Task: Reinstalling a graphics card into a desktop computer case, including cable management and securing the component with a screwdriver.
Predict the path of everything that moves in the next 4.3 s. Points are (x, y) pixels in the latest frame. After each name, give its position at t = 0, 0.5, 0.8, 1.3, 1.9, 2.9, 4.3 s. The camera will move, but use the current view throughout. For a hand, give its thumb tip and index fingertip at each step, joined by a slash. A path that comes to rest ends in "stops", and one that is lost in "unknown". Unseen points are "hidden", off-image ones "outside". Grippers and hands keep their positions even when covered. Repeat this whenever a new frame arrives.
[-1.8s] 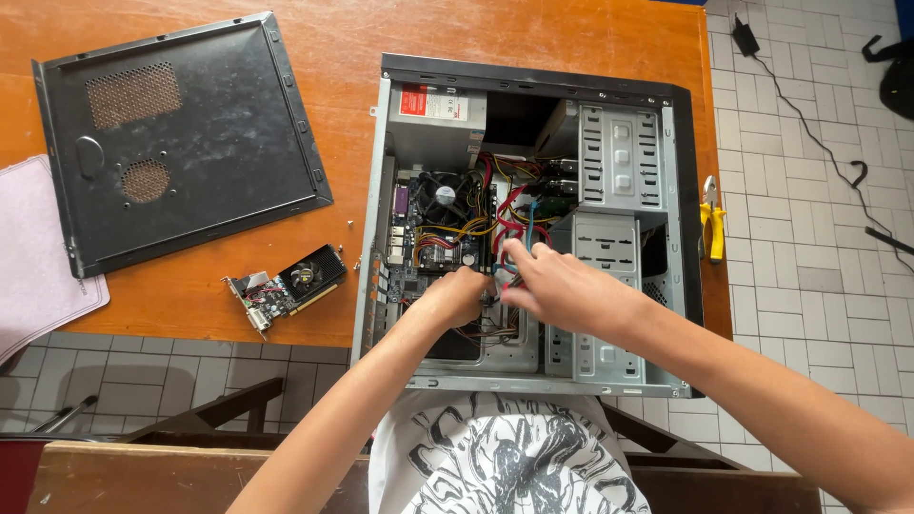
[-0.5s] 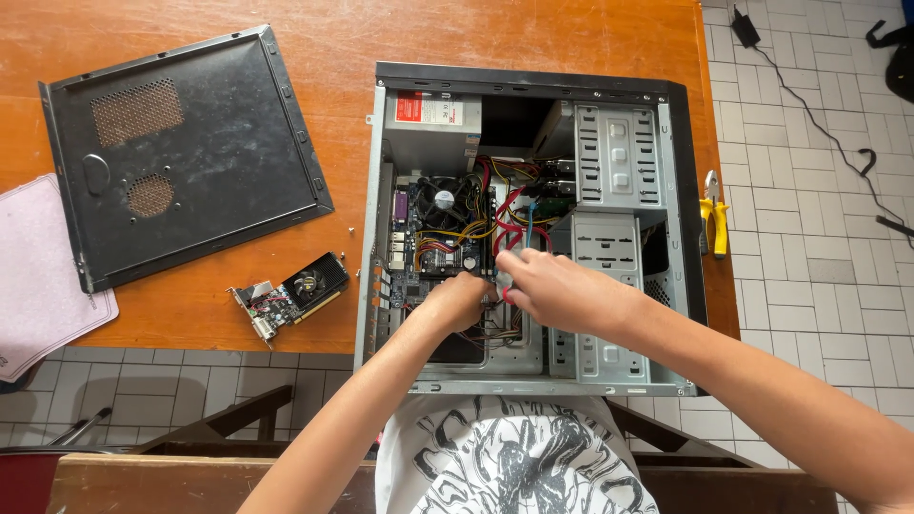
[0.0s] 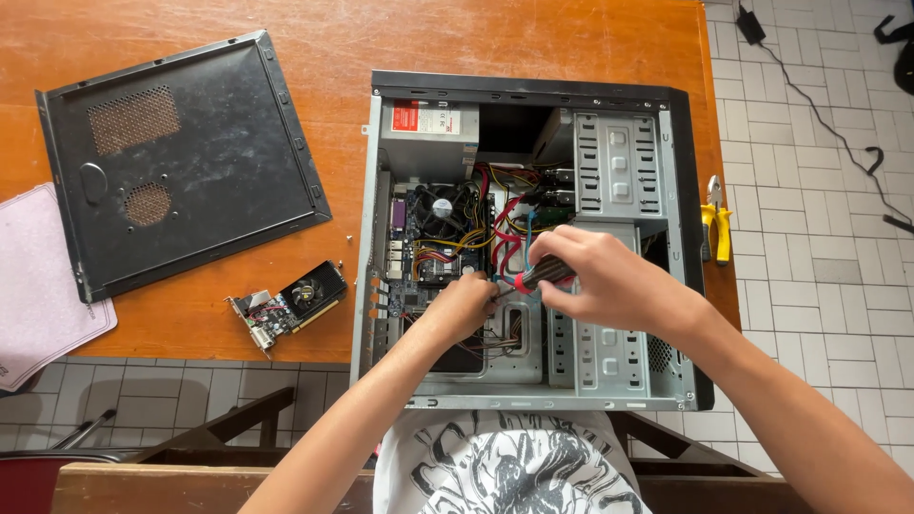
screwdriver with red and black handle: (534, 277) (604, 266) (604, 260) (601, 260) (595, 314) (593, 330) (592, 316)
small metal screw: hidden hidden hidden hidden (440, 283) (457, 306) (461, 315)
left hand: (489, 307)/(493, 301) (358, 247)/(368, 222) (346, 259)/(348, 255) (346, 265)/(347, 262) (433, 292)/(427, 264) (450, 312)/(446, 289) (454, 324)/(451, 309)
right hand: (543, 284)/(531, 263) (631, 276)/(633, 257) (632, 270)/(640, 256) (631, 270)/(638, 257) (642, 335)/(652, 311) (637, 353)/(649, 330) (637, 342)/(656, 304)

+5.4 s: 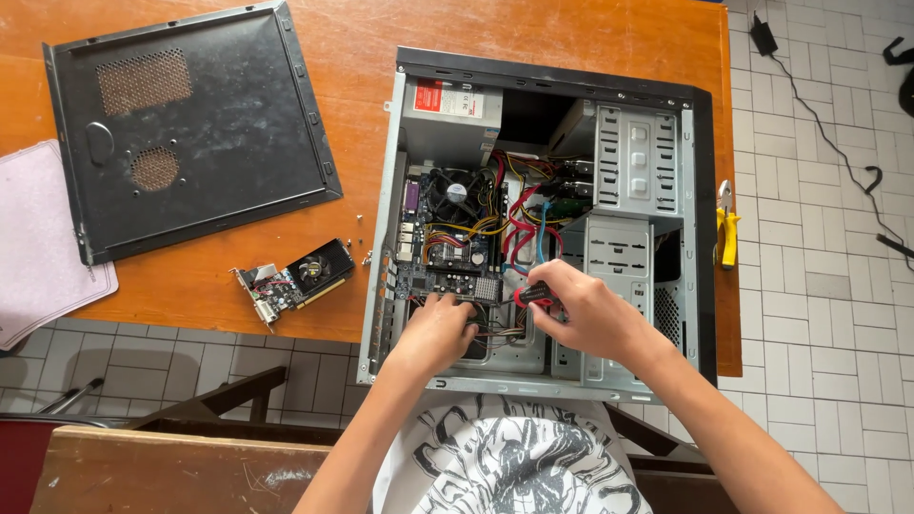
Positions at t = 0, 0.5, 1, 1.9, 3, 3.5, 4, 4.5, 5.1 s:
screwdriver with red and black handle: (531, 296) (518, 300) (517, 296) (521, 298) (518, 298) (518, 298) (519, 297) (521, 298) (513, 300)

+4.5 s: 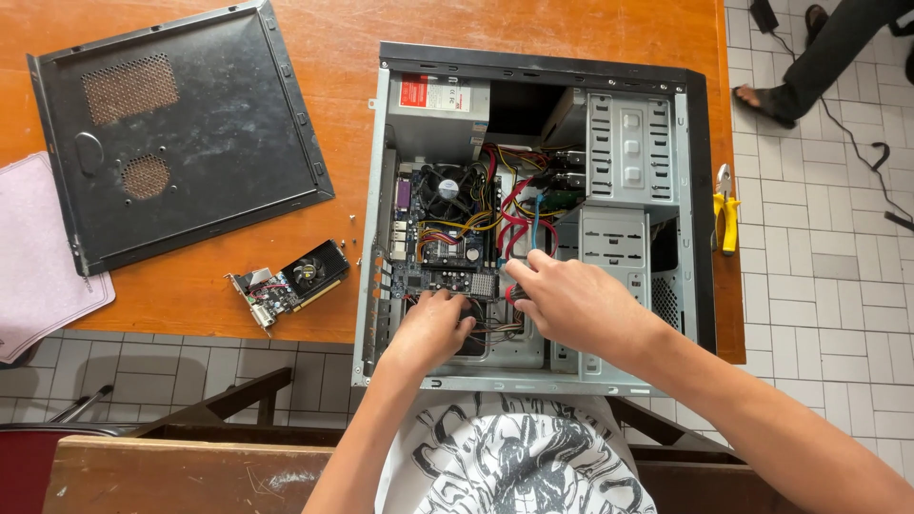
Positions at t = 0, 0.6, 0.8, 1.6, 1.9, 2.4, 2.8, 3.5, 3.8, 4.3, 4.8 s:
screwdriver with red and black handle: (514, 293) (507, 296) (508, 293) (527, 287) (689, 188) (803, 228) (735, 272) (713, 282) (709, 294) hidden hidden
left hand: (469, 320)/(463, 308) (469, 319)/(463, 308) (469, 319)/(463, 308) (469, 321)/(463, 309) (469, 320)/(462, 306) (456, 279)/(468, 243) (454, 281)/(469, 255) (447, 284)/(474, 258) (460, 283)/(467, 260) (463, 280)/(469, 259) (463, 271)/(472, 252)
right hand: (521, 305)/(521, 281) (524, 308)/(514, 290) (519, 307)/(517, 285) (522, 306)/(513, 267) (719, 225)/(760, 176) (846, 256)/(855, 255) (759, 292)/(767, 294) (720, 281)/(725, 285) (699, 282)/(715, 281) (694, 285)/(702, 275) (685, 284)/(692, 275)

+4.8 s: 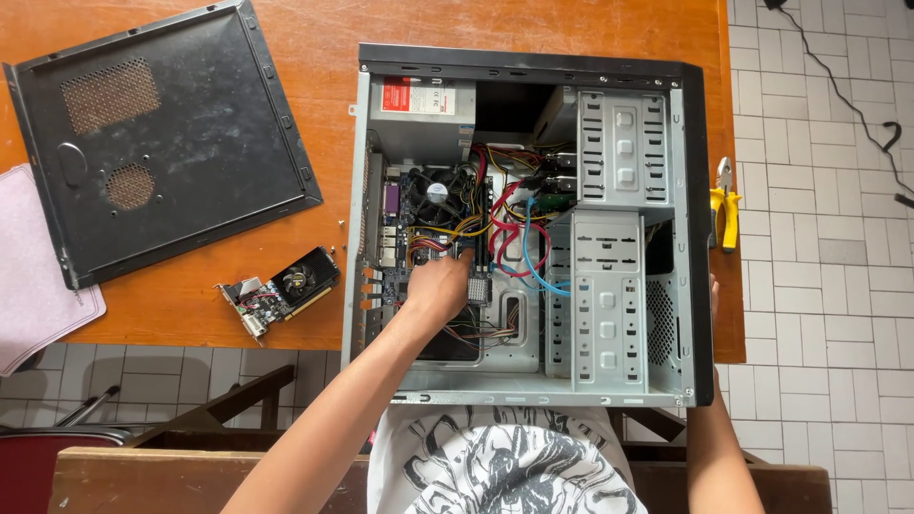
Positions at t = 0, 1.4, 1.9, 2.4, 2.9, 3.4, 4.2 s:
left hand: (456, 277)/(466, 256) (449, 286)/(464, 261) (454, 285)/(463, 259) (452, 292)/(465, 262) (464, 290)/(464, 289) (468, 292)/(467, 273) (413, 212)/(411, 179)
right hand: (685, 284)/(692, 275) (663, 195)/(702, 160) (660, 197)/(699, 161) (613, 183)/(640, 144) (428, 220)/(418, 185) (421, 220)/(417, 181) (452, 223)/(462, 169)

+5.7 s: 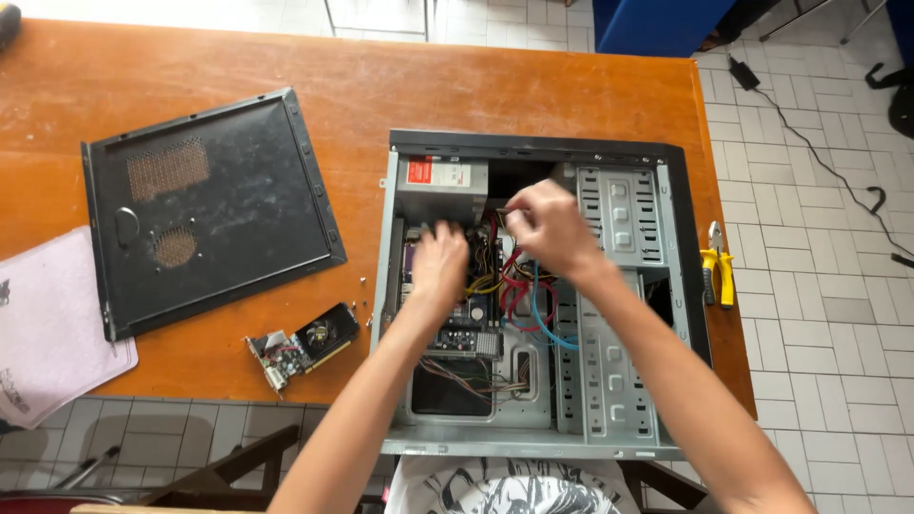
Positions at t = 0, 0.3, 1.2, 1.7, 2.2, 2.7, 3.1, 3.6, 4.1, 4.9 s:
left hand: (451, 257)/(456, 236) (521, 262)/(524, 244) (535, 259)/(530, 237) (535, 264)/(537, 256) (530, 246)/(533, 240) (530, 243)/(533, 239) (530, 244)/(534, 239) (564, 244)/(556, 216) (568, 245)/(556, 212) (390, 240)/(393, 207)
right hand: (515, 215)/(511, 209) (645, 179)/(677, 148) (652, 184)/(681, 156) stops

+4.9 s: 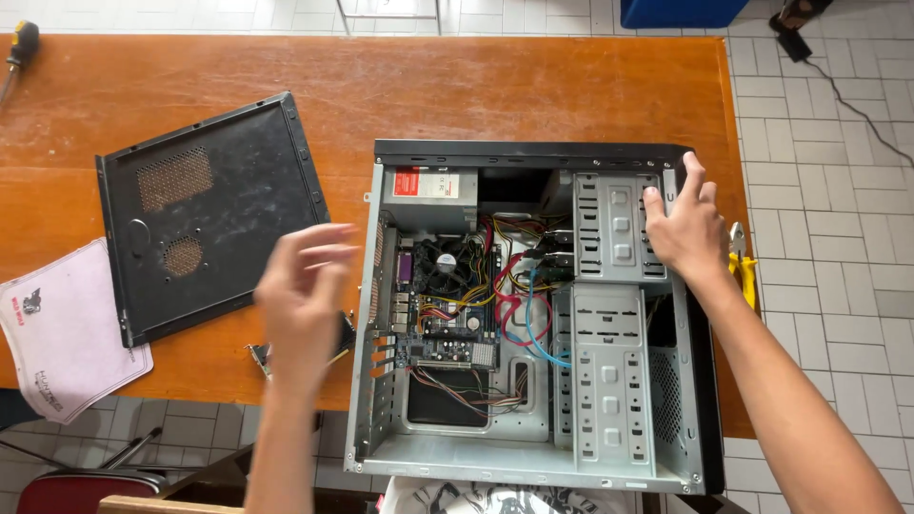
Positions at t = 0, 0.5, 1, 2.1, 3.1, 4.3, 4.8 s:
small graphics card with black fan: (303, 347) (306, 350) (279, 357) (487, 376) (497, 377) (456, 371) (442, 349)
left hand: (351, 265)/(355, 231) (335, 368)/(317, 320) (311, 364)/(291, 334) (460, 398)/(429, 344) (506, 447)/(510, 402) (418, 380)/(437, 364) (357, 394)/(367, 380)
right hand: (654, 193)/(688, 161) (652, 192)/(686, 159) (652, 197)/(687, 161) (535, 408)/(526, 362) (514, 402)/(490, 381) (475, 382)/(474, 349) (474, 357)/(466, 338)

